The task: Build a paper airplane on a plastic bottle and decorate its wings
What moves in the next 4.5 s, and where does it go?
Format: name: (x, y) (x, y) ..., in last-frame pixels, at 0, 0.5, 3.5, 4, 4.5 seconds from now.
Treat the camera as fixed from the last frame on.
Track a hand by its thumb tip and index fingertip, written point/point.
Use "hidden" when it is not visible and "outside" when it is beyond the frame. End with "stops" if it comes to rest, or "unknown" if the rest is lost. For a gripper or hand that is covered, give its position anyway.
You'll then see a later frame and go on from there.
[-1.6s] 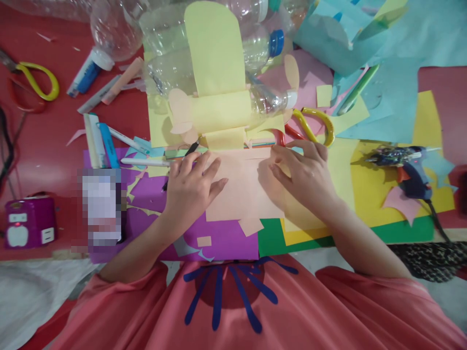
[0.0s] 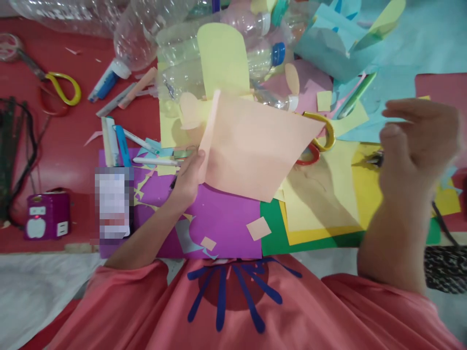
peach paper sheet: (252, 146) (246, 136) (224, 110) (224, 108) (222, 107)
scissors with red and yellow handles: (310, 139) (310, 139) (332, 213) (307, 213) (292, 212)
left hand: (203, 148)/(210, 151) (187, 146)/(198, 141) (207, 151)/(196, 140) (218, 152)/(206, 138) (220, 160)/(209, 143)
right hand: (376, 133)/(380, 110) (349, 174)/(349, 166) (329, 228)/(321, 226) (300, 234)/(298, 228) (289, 223)/(291, 228)

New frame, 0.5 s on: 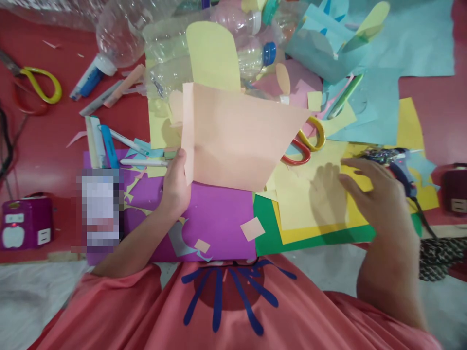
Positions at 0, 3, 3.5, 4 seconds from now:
peach paper sheet: (239, 136) (217, 110) (216, 108) (214, 107)
scissors with red and yellow handles: (301, 141) (324, 213) (301, 213) (285, 212)
left hand: (179, 147)/(191, 142) (200, 153)/(188, 141) (211, 154)/(199, 139) (213, 161)/(202, 144)
right hand: (340, 174)/(340, 166) (321, 228)/(314, 225) (293, 234)/(292, 228) (282, 224)/(285, 228)

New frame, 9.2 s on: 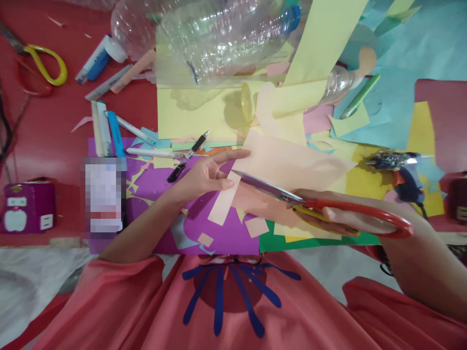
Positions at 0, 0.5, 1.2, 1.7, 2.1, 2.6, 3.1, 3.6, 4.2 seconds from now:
peach paper sheet: (281, 173) (280, 172) (219, 186) stops
narrow peach paper strip: (225, 199) (226, 198) (199, 176) (200, 170) (237, 193) (229, 188) hidden hidden hidden
scissors with red and yellow handles: (306, 207) (306, 198) (329, 183) (329, 160) (329, 144) stops
bottle airplane with yellow paper wings: (299, 98) (299, 98) (299, 98) (299, 98) (299, 98) (300, 90) (292, 73) (262, 132) (262, 139)
black pen: (188, 157) (188, 157) (188, 157) (188, 157) (188, 157) (188, 157) (174, 157) (177, 154) (177, 154)
left hand: (239, 186)/(253, 156) (237, 184)/(251, 154) (201, 160)/(219, 149) (191, 149)/(209, 152) (233, 178)/(249, 176) (227, 165)/(233, 143) (214, 149)/(213, 123) (228, 158)/(220, 122) (227, 159)/(216, 130)

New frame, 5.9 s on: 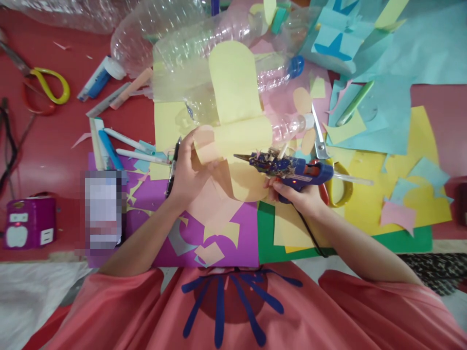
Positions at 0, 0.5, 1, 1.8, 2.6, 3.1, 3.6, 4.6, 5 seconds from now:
blue hot glue gun: (293, 170) (289, 170) (290, 168) (292, 166) (313, 149) (311, 149) (311, 149) (305, 151) (306, 151)
left hand: (220, 173)/(199, 131) (221, 172)/(199, 130) (220, 172)/(195, 129) (221, 186)/(231, 166) (159, 152)/(150, 122) (148, 143)/(168, 149) unknown
right hand: (267, 183)/(270, 188) (264, 180)/(272, 187) (266, 179)/(271, 187) (277, 187)/(279, 188) (296, 169)/(293, 172) (294, 169)/(291, 172) (295, 169)/(291, 171) (288, 168)/(286, 173) (288, 169)/(286, 172)

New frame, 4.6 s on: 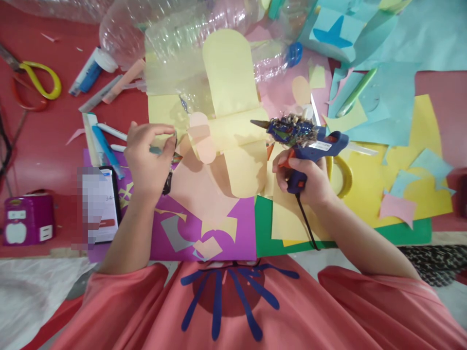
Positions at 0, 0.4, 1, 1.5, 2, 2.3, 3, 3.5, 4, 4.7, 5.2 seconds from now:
blue hot glue gun: (302, 143) (303, 143) (301, 144) (283, 159) (279, 158) (284, 157) (293, 153) (313, 151) (327, 151) (367, 157) (396, 162)
left hand: (173, 138)/(175, 139) (160, 133)/(163, 130) (185, 155)/(171, 107) (213, 160)/(199, 128) (215, 158)/(201, 134) (215, 157)/(201, 136) (209, 155)/(198, 133) (210, 155)/(199, 135) (211, 156)/(198, 137) (163, 137)/(169, 117) (178, 199)/(184, 178)
right hand: (285, 161)/(283, 166) (285, 162)/(282, 165) (281, 164)/(279, 168) (261, 173)/(269, 181) (259, 172)/(270, 184) (266, 173)/(273, 180) (275, 169)/(281, 180) (290, 169)/(298, 176) (300, 165)/(302, 172) unknown

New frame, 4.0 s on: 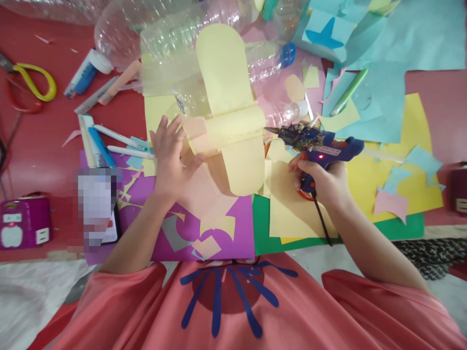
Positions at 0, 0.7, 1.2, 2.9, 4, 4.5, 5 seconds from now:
narrow peach paper strip: hidden hidden hidden hidden (231, 202) (254, 158) (293, 107)
blue hot glue gun: (318, 149) (356, 154) (384, 158) stops
left hand: (208, 155)/(194, 138) (159, 137)/(165, 118) (175, 199)/(181, 178) (188, 197)/(193, 183) (216, 219)/(226, 220) (235, 205)/(241, 195) (203, 158)/(191, 125)

